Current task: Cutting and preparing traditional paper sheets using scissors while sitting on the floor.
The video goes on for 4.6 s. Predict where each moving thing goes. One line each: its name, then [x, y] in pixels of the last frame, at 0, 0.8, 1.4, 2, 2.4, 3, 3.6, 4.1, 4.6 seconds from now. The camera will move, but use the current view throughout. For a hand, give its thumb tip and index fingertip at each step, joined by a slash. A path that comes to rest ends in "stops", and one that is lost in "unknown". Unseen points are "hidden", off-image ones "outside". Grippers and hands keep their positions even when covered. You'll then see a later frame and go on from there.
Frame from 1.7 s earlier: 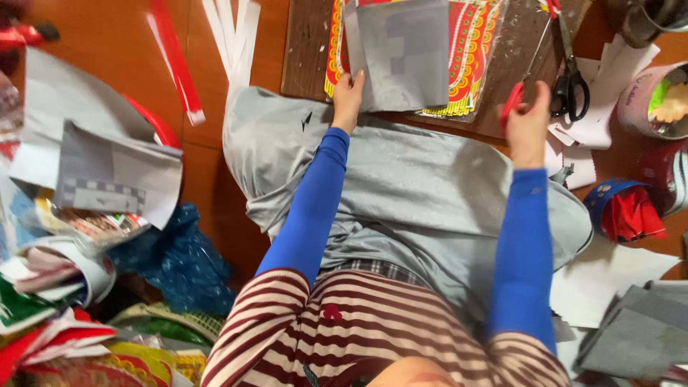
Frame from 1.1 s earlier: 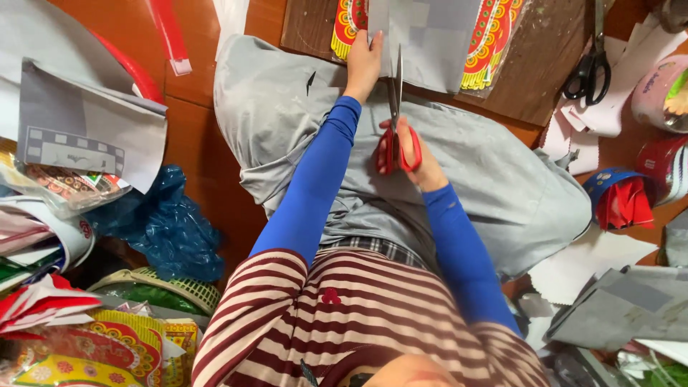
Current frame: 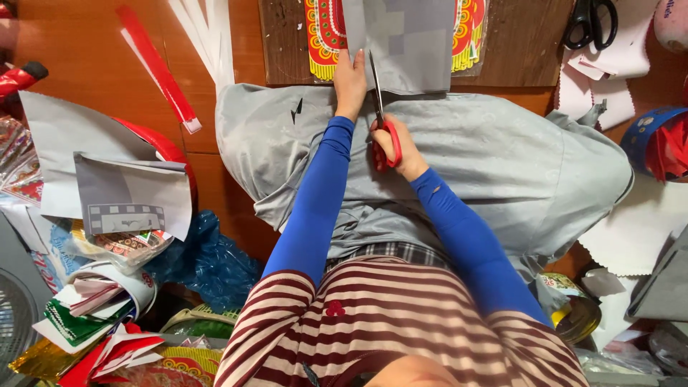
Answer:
red-handled scissors: [381, 116] [378, 96] [381, 75] [385, 58] [399, 82] [352, 141] [345, 140] [351, 142] [351, 139]
folded gray paper sheet: [401, 43] [404, 39] [411, 40] [419, 46] [395, 33] stops
gray paper strip: hidden hidden hidden hidden [343, 17] [227, 137] [254, 155] [255, 150] [249, 129]
left hand: [360, 49]/[352, 46] [366, 57]/[362, 63] [371, 59]/[367, 73] [372, 67]/[375, 82] [364, 53]/[364, 59] [292, 116]/[295, 104] [317, 124]/[324, 121] [329, 128]/[330, 123] [336, 125]/[335, 121]
right hand: [374, 132]/[372, 130] [376, 95]/[371, 108] [375, 72]/[371, 82] [374, 49]/[376, 68] [370, 91]/[379, 76] [345, 163]/[339, 135] [332, 161]/[327, 139] [336, 155]/[337, 124] [339, 159]/[334, 131]

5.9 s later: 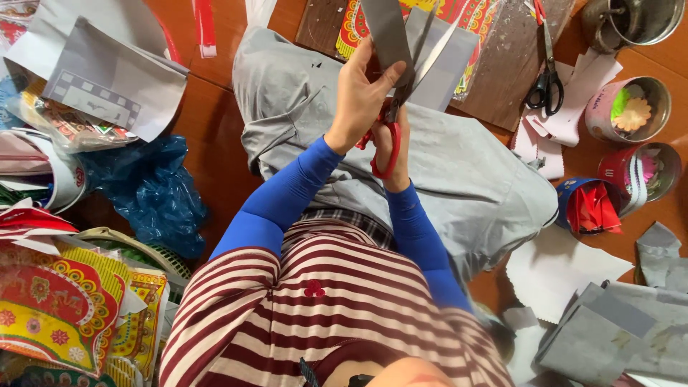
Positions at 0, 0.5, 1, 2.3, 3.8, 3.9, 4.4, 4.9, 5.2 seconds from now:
red-handled scissors: [393, 108] [392, 108] [392, 112] [385, 124] [404, 116] [403, 120] [404, 110] stops
gray paper strip: [387, 34] [397, 34] [411, 38] [371, 51] [413, 46] [412, 49] [421, 55] [424, 62] [421, 63]
left hand: [400, 65]/[390, 30] [397, 63]/[386, 10] [393, 76]/[394, 11] [378, 20]/[385, 23] [408, 70]/[404, 69] [409, 70]/[406, 68] [408, 77]/[408, 72] [404, 93]/[404, 91] [398, 93]/[398, 88]
right hand: [376, 118]/[376, 107] [375, 128]/[372, 116] [377, 125]/[376, 115] [379, 136]/[379, 128] [387, 116]/[384, 106] [387, 116]/[384, 107] [387, 119]/[385, 114] [389, 120]/[387, 119] [389, 122]/[386, 121]

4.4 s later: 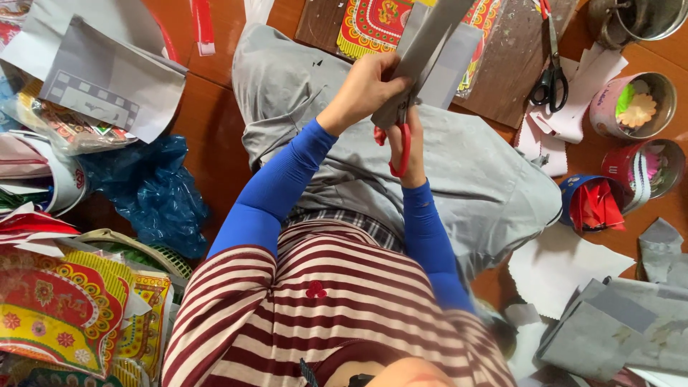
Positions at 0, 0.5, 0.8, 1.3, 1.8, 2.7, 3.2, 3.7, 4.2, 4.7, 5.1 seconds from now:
gray paper strip: [421, 56] [425, 63] [421, 64] [402, 75] [418, 82] [409, 88] [405, 101] [403, 103] [409, 114] [416, 112] [411, 109]
left hand: [408, 78]/[408, 73] [404, 93]/[404, 92] [398, 94]/[399, 89] [406, 74]/[407, 71] [419, 77]/[415, 83] [409, 83]/[404, 90] [412, 74]/[412, 69] [402, 57]/[399, 57] [408, 72]/[409, 72] [409, 69]/[411, 68] [408, 66]/[411, 65]
right hand: [388, 120]/[385, 115] [389, 121]/[387, 120] [389, 123]/[387, 122] [400, 114]/[388, 113] [399, 118]/[387, 117] [400, 128]/[396, 127] [395, 126]/[391, 109] [399, 120]/[386, 120] [391, 121]/[383, 112] [386, 126]/[380, 122] [388, 126]/[382, 123]

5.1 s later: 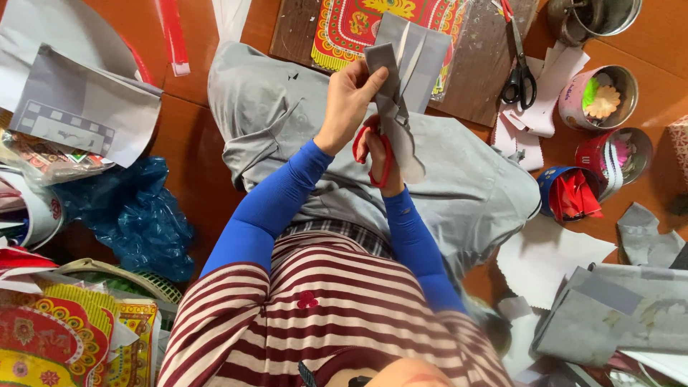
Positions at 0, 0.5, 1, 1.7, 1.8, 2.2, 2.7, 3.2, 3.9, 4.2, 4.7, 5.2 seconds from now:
red-handled scissors: [387, 118] [398, 116] [396, 122] [399, 123] [405, 123] [420, 124] [432, 125] [451, 130] [444, 157] [522, 130] [531, 126] [531, 126]
gray paper strip: [392, 112] [387, 121] [382, 119] [376, 119] [372, 130] [374, 133] [395, 139] [403, 134] [366, 131] [361, 130] [381, 113] [434, 126]
left hand: [385, 71]/[388, 70] [395, 73]/[390, 76] [398, 74]/[388, 76] [396, 76]/[386, 80] [399, 80]/[391, 82] [410, 90]/[405, 94] [424, 88]/[417, 88] [432, 84]/[431, 84] [401, 115]/[399, 120] [383, 76]/[388, 81] [377, 64]/[383, 73] [425, 129]/[440, 116]
right hand: [371, 130]/[365, 128] [386, 120]/[373, 129] [383, 124]/[378, 107] [384, 135]/[381, 123] [384, 133]/[384, 119] [395, 128]/[394, 114] [405, 123]/[406, 113] [422, 132]/[423, 124] [415, 153]/[415, 155] [496, 138]/[513, 136] [375, 141]/[384, 127] [435, 127]/[440, 124]

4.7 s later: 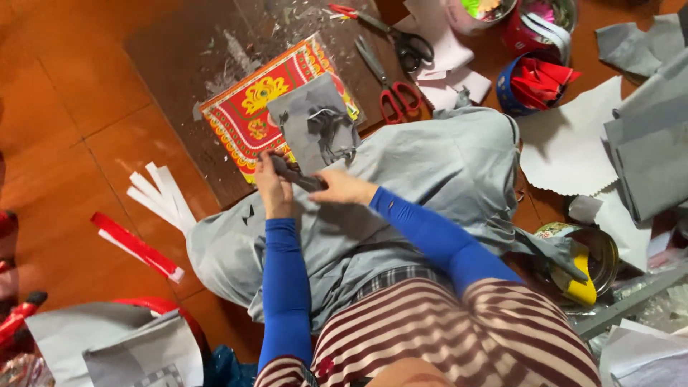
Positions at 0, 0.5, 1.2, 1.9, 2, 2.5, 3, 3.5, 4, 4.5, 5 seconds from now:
red-handled scissors: [388, 86] [388, 86] [388, 80] [331, 166] [329, 174] [323, 175] [328, 175] [335, 164] [344, 131] [335, 133] [336, 138]
gray paper strip: [297, 176] [332, 152] [287, 160] [307, 165] [310, 161] [313, 166] [314, 167] [324, 167] [328, 160] [322, 170] [326, 173]
left hand: [261, 152]/[271, 152] [328, 162]/[329, 142] [280, 145]/[285, 146] [295, 142]/[300, 147] [299, 144]/[303, 147] [301, 144]/[304, 154] [298, 141]/[303, 150] [318, 139]/[319, 145] [323, 142]/[323, 145] [325, 147]/[320, 149] [327, 156]/[322, 152]
right hand: [311, 198]/[310, 181] [334, 152]/[336, 146] [397, 102]/[394, 77] [329, 183]/[330, 182] [326, 190]/[323, 179] [321, 190]/[326, 179] [327, 186]/[325, 182] [333, 172]/[338, 176] [333, 146]/[338, 135] [329, 155]/[329, 140] [329, 158]/[328, 141]

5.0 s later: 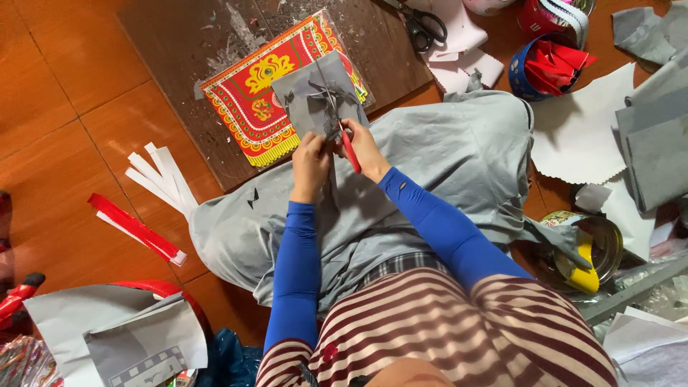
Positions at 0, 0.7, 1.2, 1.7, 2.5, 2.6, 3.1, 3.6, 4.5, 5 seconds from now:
red-handled scissors: [341, 127] [335, 107] [325, 104] [347, 94] [381, 102] [379, 102] [373, 108] [341, 161] [327, 154] [331, 153]
gray paper strip: [330, 163] [308, 155] [316, 155] [332, 136] [325, 129] [322, 129] [319, 132] [263, 108] [296, 131] [297, 133]
left hand: [331, 145]/[327, 142] [304, 135]/[306, 135] [312, 136]/[296, 112] [329, 155]/[328, 135] [295, 140]/[291, 127] [288, 137]/[283, 127] [279, 136]/[270, 123] [236, 141]/[228, 137] [296, 130]/[286, 119] [296, 133]/[301, 131]
right hand: [333, 147]/[332, 129] [336, 128]/[341, 107] [325, 129]/[326, 105] [339, 120]/[343, 89] [368, 119]/[375, 96] [366, 121]/[371, 97] [362, 127]/[365, 104] [345, 179]/[343, 162] [329, 169]/[322, 164] [331, 169]/[321, 158]

